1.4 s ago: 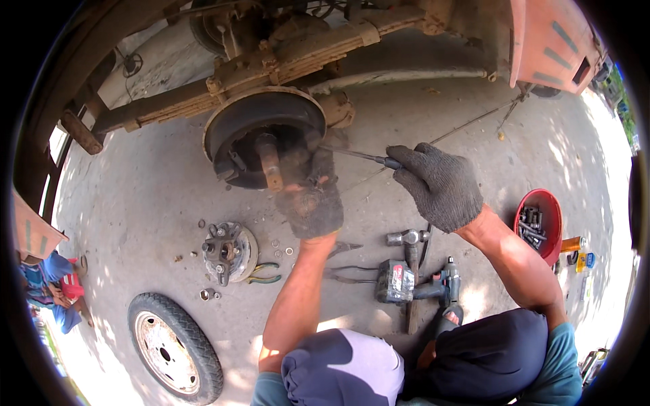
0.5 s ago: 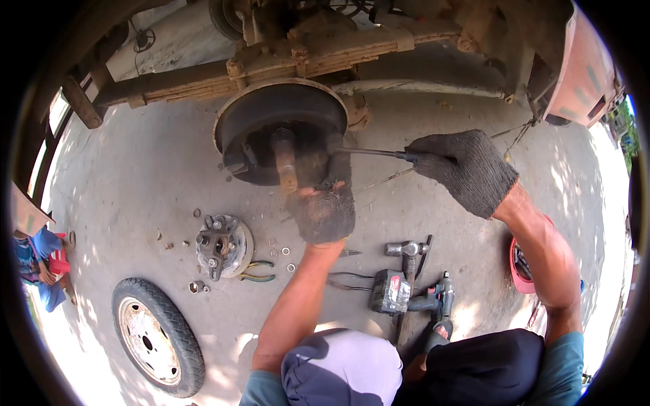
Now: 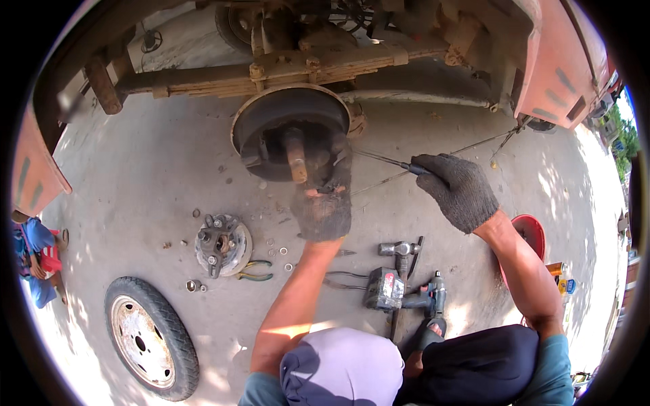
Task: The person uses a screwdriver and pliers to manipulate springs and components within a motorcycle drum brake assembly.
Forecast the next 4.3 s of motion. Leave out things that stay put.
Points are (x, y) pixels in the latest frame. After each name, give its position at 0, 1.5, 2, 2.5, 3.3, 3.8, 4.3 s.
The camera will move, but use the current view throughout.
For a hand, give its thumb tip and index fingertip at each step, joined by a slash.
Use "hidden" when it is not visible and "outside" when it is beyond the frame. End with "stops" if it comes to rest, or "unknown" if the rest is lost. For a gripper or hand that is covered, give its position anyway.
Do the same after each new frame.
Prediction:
screwdriver with dark handle: (402, 165) (277, 298) (261, 288) (263, 295) (262, 299) (265, 300) (262, 295)
left hand: (318, 192)/(320, 190) (264, 230)/(263, 233) (257, 227)/(255, 230) (260, 224)/(260, 224) (247, 218)/(243, 220) (234, 210)/(238, 214) (237, 200)/(237, 202)
right hand: (424, 179)/(423, 162) (307, 308)/(289, 289) (291, 312)/(271, 290) stops

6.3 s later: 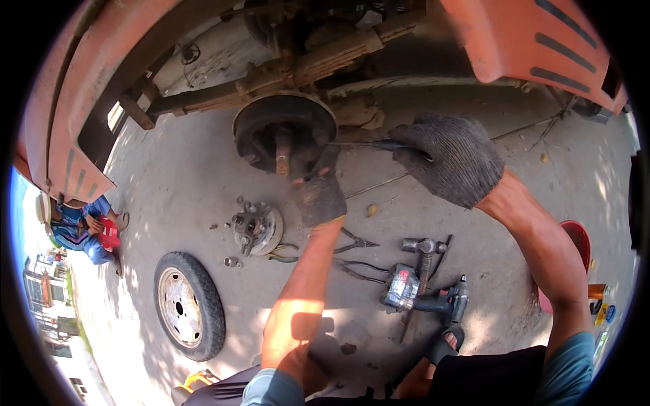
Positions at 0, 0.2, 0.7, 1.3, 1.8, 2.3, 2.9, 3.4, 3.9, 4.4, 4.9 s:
screwdriver with dark handle: (378, 144) (379, 148) (376, 150) (373, 144) (372, 151) (385, 147) (382, 153) (383, 159) (379, 163) (372, 173) (375, 169)
left hand: (325, 180)/(314, 167) (325, 181)/(317, 169) (323, 187)/(315, 178) (348, 185)/(335, 171) (318, 201)/(315, 188) (315, 191)/(311, 181) (315, 193)/(307, 181) (315, 200)/(312, 188) (307, 199)/(307, 189) (291, 204)/(295, 193) (316, 202)/(321, 194)
right hand: (405, 154)/(402, 141) (404, 156)/(401, 142) (404, 161)/(403, 149) (406, 151)/(403, 136) (404, 165)/(404, 146) (417, 158)/(416, 143) (412, 164)/(410, 150) (406, 172)/(403, 158) (404, 181)/(399, 160) (385, 194)/(385, 174) (391, 186)/(388, 165)

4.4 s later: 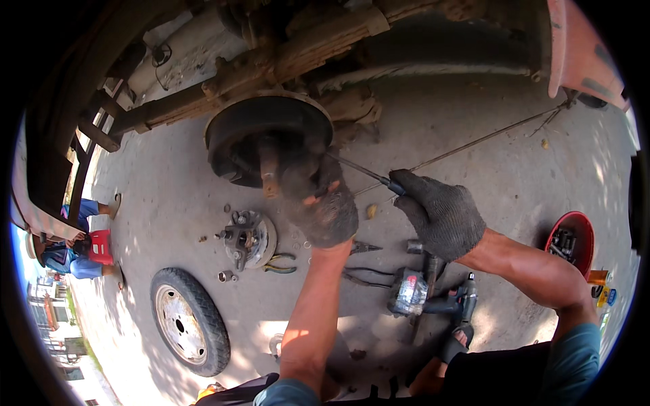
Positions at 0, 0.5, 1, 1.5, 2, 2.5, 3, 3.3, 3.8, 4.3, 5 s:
screwdriver with dark handle: (380, 179) (382, 172) (376, 166) (374, 161) (372, 168) (374, 158) (375, 153) (374, 151) (370, 164) (367, 177) (369, 150)
left hand: (286, 211)/(290, 199) (313, 205)/(318, 196) (306, 206)/(311, 193) (313, 205)/(318, 185) (306, 212)/(310, 201) (313, 203)/(306, 198) (305, 201)/(304, 193) (306, 198)/(303, 192) (310, 199)/(306, 191) (314, 200)/(312, 191) (298, 188)/(301, 174)
right hand: (397, 203)/(394, 178) (401, 191)/(396, 166) (398, 181)/(389, 164) (396, 174)/(389, 153) (392, 178)/(385, 186) (400, 169)/(394, 162) (401, 159)/(396, 156) (398, 158)/(394, 154) (390, 176)/(389, 173) (387, 199)/(381, 191) (393, 159)/(391, 149)

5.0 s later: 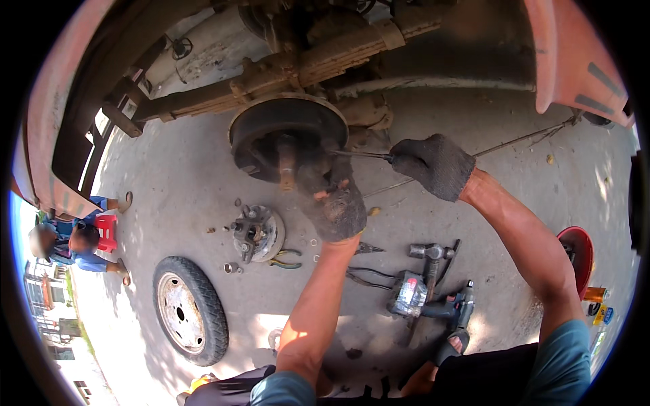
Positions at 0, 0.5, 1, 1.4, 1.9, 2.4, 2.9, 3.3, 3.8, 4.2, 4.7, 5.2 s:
screwdriver with dark handle: (377, 155) (376, 146) (370, 131) (375, 136) (388, 137) (384, 118) (439, 182) (435, 195) (431, 208) (438, 209) (447, 209) (453, 210)
left hand: (307, 188)/(311, 174) (317, 204)/(318, 187) (317, 197)/(316, 180) (316, 195)/(317, 186) (311, 191)/(314, 179) (326, 181)/(318, 168) (335, 224)/(330, 220) (301, 193)/(297, 189) (295, 194)/(290, 187) (295, 200)/(293, 194) (302, 203)/(300, 203) (269, 178)/(271, 173)
right hand: (398, 165)/(397, 156) (400, 155)/(402, 139) (399, 125)/(397, 117) (402, 136)/(400, 118) (411, 142)/(401, 116) (400, 104)/(387, 85) (452, 183)/(457, 177) (440, 211)/(439, 209) (447, 206)/(448, 204) (454, 210)/(455, 208) (457, 210)/(462, 209) (458, 215)/(467, 214)

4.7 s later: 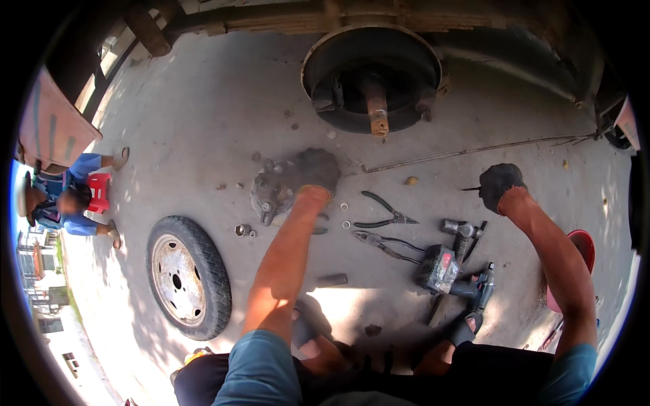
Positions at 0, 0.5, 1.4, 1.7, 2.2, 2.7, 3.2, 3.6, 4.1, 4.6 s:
screwdriver with dark handle: (477, 189) (482, 191) (474, 132) (469, 126) (469, 126) (473, 124) (474, 126) (471, 130) (474, 129) (478, 127)
left hand: (328, 164)/(324, 164) (289, 135)/(291, 130) (402, 132)/(376, 95) (361, 129)/(356, 104) (368, 134)/(372, 105) (397, 127)/(386, 98) (374, 133)/(368, 107) (375, 124)/(369, 93) (392, 130)/(376, 96) (391, 127)/(384, 98)
right hand: (486, 192)/(490, 191) (487, 197)/(495, 197) (493, 158)/(488, 141) (488, 151)/(482, 132) (487, 150)/(483, 129) (491, 149)/(488, 128) (493, 150)/(489, 129) (489, 152)/(485, 133) (492, 154)/(488, 134) (497, 153)/(493, 131)

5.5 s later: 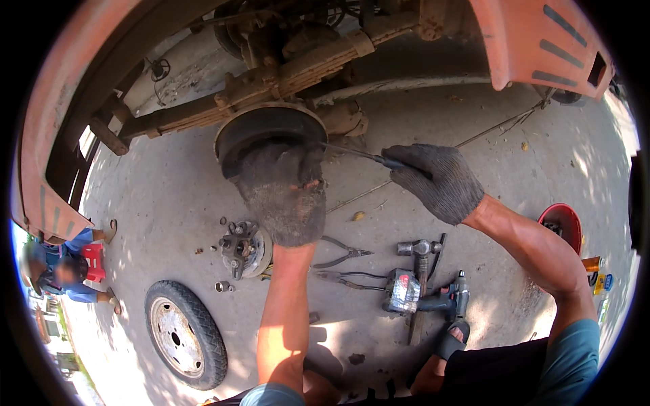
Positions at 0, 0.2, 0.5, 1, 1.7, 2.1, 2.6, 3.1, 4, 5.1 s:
screwdriver with dark handle: (375, 157) (375, 158) (373, 160) (372, 151) (376, 153) (375, 157) (372, 156) (417, 174) (427, 183) (391, 162)
needle-nose pliers with dark green handles: (350, 252) (350, 252) (350, 252) (350, 252) (350, 252) (350, 252) (350, 252) (350, 252) (345, 244) (340, 196)
left hand: (301, 178)/(295, 156) (314, 180)/(296, 151) (301, 182)/(295, 155) (309, 169)/(298, 152) (310, 174)/(298, 156) (318, 171)/(297, 151) (312, 178)/(294, 157) (341, 264)/(344, 247) (350, 257)/(347, 254) (338, 196)/(367, 203)
right hand: (396, 174)/(393, 154) (398, 173)/(394, 153) (389, 174)/(385, 156) (396, 166)/(392, 146) (403, 168)/(395, 148) (401, 172)/(394, 150) (400, 172)/(394, 153) (430, 180)/(435, 174) (436, 189)/(442, 183) (416, 175)/(414, 160)

